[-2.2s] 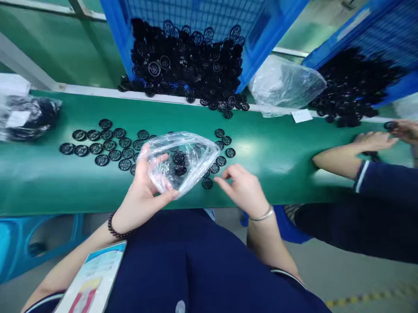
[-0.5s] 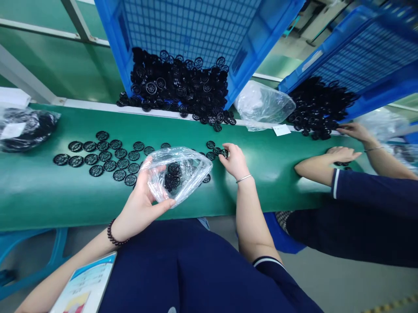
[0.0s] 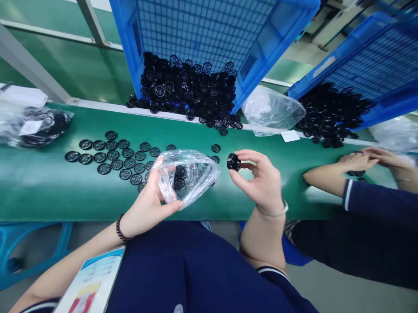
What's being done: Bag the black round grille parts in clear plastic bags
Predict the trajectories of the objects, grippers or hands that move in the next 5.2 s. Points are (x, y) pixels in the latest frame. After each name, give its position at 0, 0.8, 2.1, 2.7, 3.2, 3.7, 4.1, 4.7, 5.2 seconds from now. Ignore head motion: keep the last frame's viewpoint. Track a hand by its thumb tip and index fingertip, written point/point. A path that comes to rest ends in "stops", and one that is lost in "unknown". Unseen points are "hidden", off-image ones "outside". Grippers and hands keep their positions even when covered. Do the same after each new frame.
clear plastic bag: (186, 176) (179, 175) (172, 172) (181, 172) (170, 168) (177, 171) (181, 172) (163, 168) (166, 173)
black round grille part: (216, 148) (216, 148) (212, 163) (217, 163) hidden hidden hidden hidden hidden
black round grille part: hidden hidden hidden hidden (197, 172) (198, 173) (199, 174) (200, 175) (197, 159)
left hand: (183, 199)/(161, 153) (178, 197)/(155, 153) (168, 192)/(147, 151) (182, 192)/(158, 151) (168, 188)/(147, 149) (175, 193)/(152, 151) (179, 193)/(156, 152) (161, 188)/(139, 154) (163, 188)/(140, 154)
right hand: (228, 168)/(233, 156) (218, 155)/(217, 149) (208, 164)/(208, 154) (209, 167)/(211, 154) (212, 187)/(212, 182) (204, 189)/(199, 185) (207, 185)/(205, 176) (198, 178)/(197, 172) (200, 158)/(193, 155)

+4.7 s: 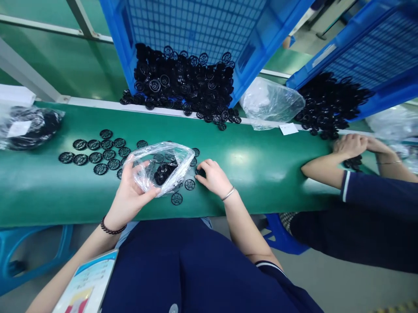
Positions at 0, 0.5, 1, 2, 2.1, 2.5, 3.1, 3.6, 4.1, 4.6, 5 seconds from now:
clear plastic bag: (162, 167) (166, 172) (171, 170) (175, 169) (174, 170) (181, 163) (27, 194) (80, 189) (63, 190) (73, 187) (85, 190)
black round grille part: (201, 173) (197, 156) hidden hidden hidden hidden hidden hidden hidden hidden hidden
black round grille part: (189, 184) (189, 184) (193, 184) (203, 184) (194, 174) hidden hidden hidden hidden hidden hidden
black round grille part: (176, 199) (176, 199) (176, 199) (176, 199) (176, 199) (176, 199) (172, 191) (156, 189) hidden hidden hidden
black round grille part: hidden hidden hidden hidden hidden hidden (173, 175) (171, 175) (169, 175) (165, 178) (147, 181)
left hand: (161, 188)/(137, 153) (163, 188)/(138, 154) (174, 189)/(147, 150) (174, 188)/(150, 152) (177, 190)/(157, 155) (172, 182)/(145, 132) (54, 206)/outside (86, 210)/(26, 185) (69, 212)/(9, 188) (82, 208)/(57, 187) (96, 217)/(56, 187)
right hand: (198, 176)/(197, 170) (200, 156)/(193, 153) (196, 170)/(194, 159) (198, 187)/(190, 181) (190, 183)/(184, 171) (211, 171)/(214, 164) (173, 193)/(171, 186) (154, 196)/(148, 185) (168, 177)/(165, 174) (167, 184)/(161, 175) (146, 188)/(135, 177)

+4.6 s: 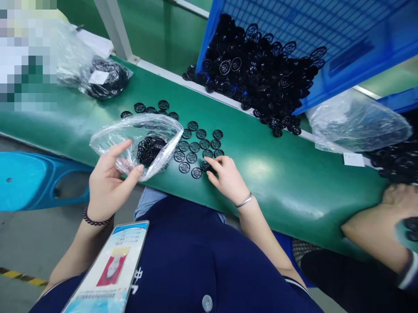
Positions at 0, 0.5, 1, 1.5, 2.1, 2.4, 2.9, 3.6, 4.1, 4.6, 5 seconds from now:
clear plastic bag: (142, 145) (153, 152) (136, 145) (142, 147) (142, 154) (144, 149) (145, 152) (148, 154) (150, 154) (149, 153) (147, 150)
black round grille part: (219, 154) (219, 154) (219, 154) (219, 154) (219, 156) (219, 157) (210, 160) hidden hidden hidden hidden
black round grille part: hidden hidden (204, 144) (204, 144) (204, 144) (204, 144) (204, 144) (204, 144) (204, 144) (207, 148) (210, 151)
left hand: (145, 166)/(131, 140) (157, 179)/(132, 140) (133, 165)/(106, 132) (136, 170)/(117, 141) (145, 178)/(115, 142) (145, 169)/(115, 133) (145, 172)/(115, 138) (146, 176)/(121, 142) (148, 175)/(122, 139) (151, 173)/(122, 134) (143, 170)/(116, 132)
right hand: (209, 171)/(205, 160) (203, 169)/(200, 154) (193, 176)/(200, 169) (184, 178)/(183, 173) (175, 161)/(178, 147) (218, 162)/(219, 159) (208, 159)/(206, 153) (213, 147)/(215, 144) (217, 136)/(213, 130) (178, 153)/(173, 142) (205, 150)/(205, 148)

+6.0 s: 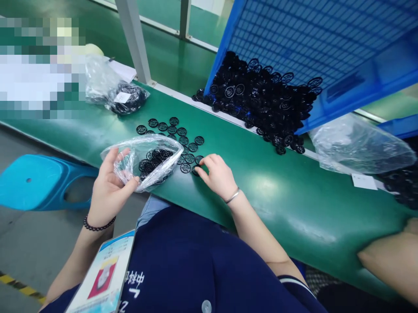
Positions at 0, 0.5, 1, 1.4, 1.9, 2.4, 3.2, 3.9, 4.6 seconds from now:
clear plastic bag: (148, 160) (151, 160) (147, 161) (139, 161) (143, 163) (143, 162) (148, 159) (140, 160) (141, 161)
black round grille part: (195, 170) (201, 162) hidden hidden hidden hidden hidden hidden hidden
black round grille part: (185, 168) (185, 168) (186, 170) (186, 172) (190, 160) hidden hidden hidden hidden
black round grille part: (199, 140) (199, 140) (199, 140) (199, 140) (199, 140) (199, 139) (183, 141) hidden hidden
black round grille part: hidden hidden hidden hidden hidden hidden hidden (184, 155) (163, 149)
left hand: (141, 176)/(117, 144) (145, 177)/(124, 142) (147, 177)/(125, 143) (133, 175)/(107, 144) (137, 178)/(113, 148) (135, 179)/(111, 146) (146, 177)/(124, 144) (133, 173)/(109, 142) (139, 174)/(117, 144)
right hand: (194, 166)/(197, 165) (198, 161)/(197, 154) (168, 169)/(169, 151) (182, 177)/(186, 174) (189, 160)/(189, 156) (198, 138)/(192, 130) (176, 152)/(176, 133) (178, 158)/(178, 151) (159, 150)/(157, 142)

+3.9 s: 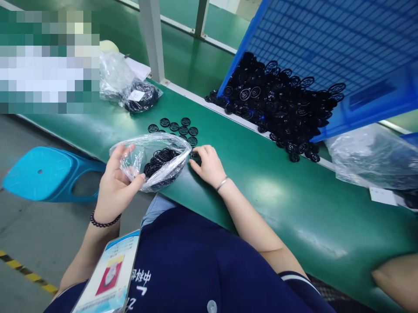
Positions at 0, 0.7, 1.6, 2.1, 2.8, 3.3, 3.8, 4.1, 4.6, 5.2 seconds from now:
clear plastic bag: (155, 161) (156, 162) (145, 162) (134, 163) (138, 158) (144, 154) (147, 158) (149, 160) (140, 167) (145, 168)
black round grille part: (195, 156) (179, 151) hidden hidden hidden hidden hidden hidden hidden hidden
black round grille part: (192, 141) hidden (192, 149) hidden hidden hidden hidden hidden hidden hidden
black round grille part: (193, 131) (193, 131) (193, 131) (192, 131) (188, 142) hidden hidden hidden hidden hidden
left hand: (148, 174)/(126, 140) (154, 175)/(134, 143) (138, 175)/(114, 143) (128, 180)/(103, 148) (128, 167)/(112, 140) (132, 177)/(124, 142) unknown
right hand: (190, 159)/(190, 153) (176, 152)/(174, 143) (188, 150)/(188, 142) (187, 136)/(186, 130) (181, 144)/(181, 136) (178, 131)/(179, 130) (185, 122)/(186, 116) (185, 126)/(184, 121) (171, 139)/(170, 139) (170, 140)/(168, 135)

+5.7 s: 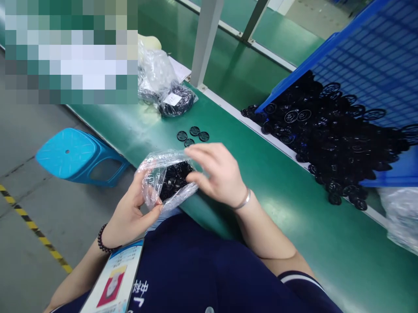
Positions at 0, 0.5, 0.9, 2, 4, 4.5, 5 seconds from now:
clear plastic bag: (171, 179) (178, 179) (178, 179) (177, 177) outside (392, 294) (297, 222)
black round grille part: (204, 136) (201, 130) (205, 126) hidden hidden hidden hidden
black round grille part: (195, 131) (195, 131) (204, 124) hidden hidden hidden hidden
black round grille part: (189, 143) (189, 143) (189, 143) (182, 137) hidden hidden hidden
left hand: (163, 200)/(152, 163) (163, 198)/(151, 160) (165, 199)/(153, 160) (162, 198)/(143, 159) unknown
right hand: (188, 171)/(183, 150) (199, 130)/(193, 122) (199, 131)/(193, 118) (179, 136)/(175, 129) unknown

